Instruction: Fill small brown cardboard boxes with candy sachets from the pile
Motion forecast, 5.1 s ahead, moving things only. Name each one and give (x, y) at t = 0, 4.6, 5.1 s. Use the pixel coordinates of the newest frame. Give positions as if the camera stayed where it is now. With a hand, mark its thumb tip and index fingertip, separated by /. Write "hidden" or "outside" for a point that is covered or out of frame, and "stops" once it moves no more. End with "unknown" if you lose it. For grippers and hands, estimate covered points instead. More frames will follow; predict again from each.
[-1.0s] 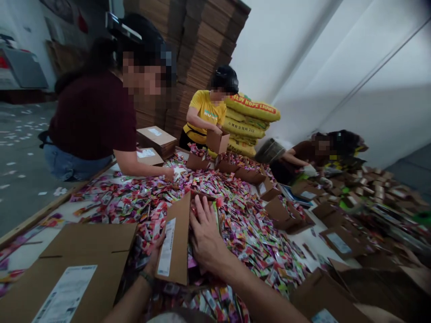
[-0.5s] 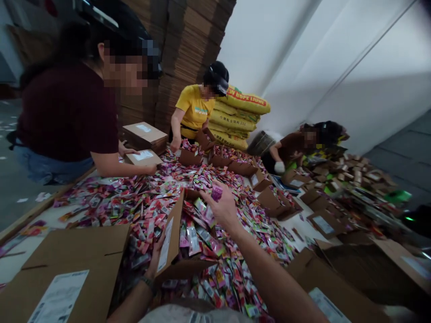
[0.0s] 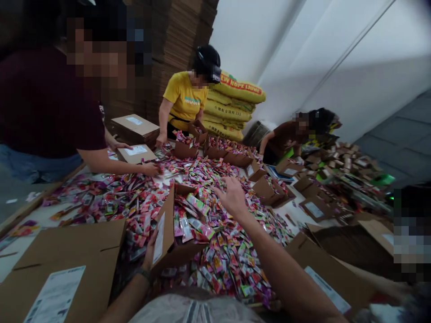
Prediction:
flat brown cardboard box with white label: (67, 269) (108, 270) (26, 320)
left hand: (163, 230)/(173, 230) (132, 229)/(114, 229) unknown
right hand: (213, 187)/(217, 182) (218, 223)/(210, 222) (80, 301)/(86, 276)

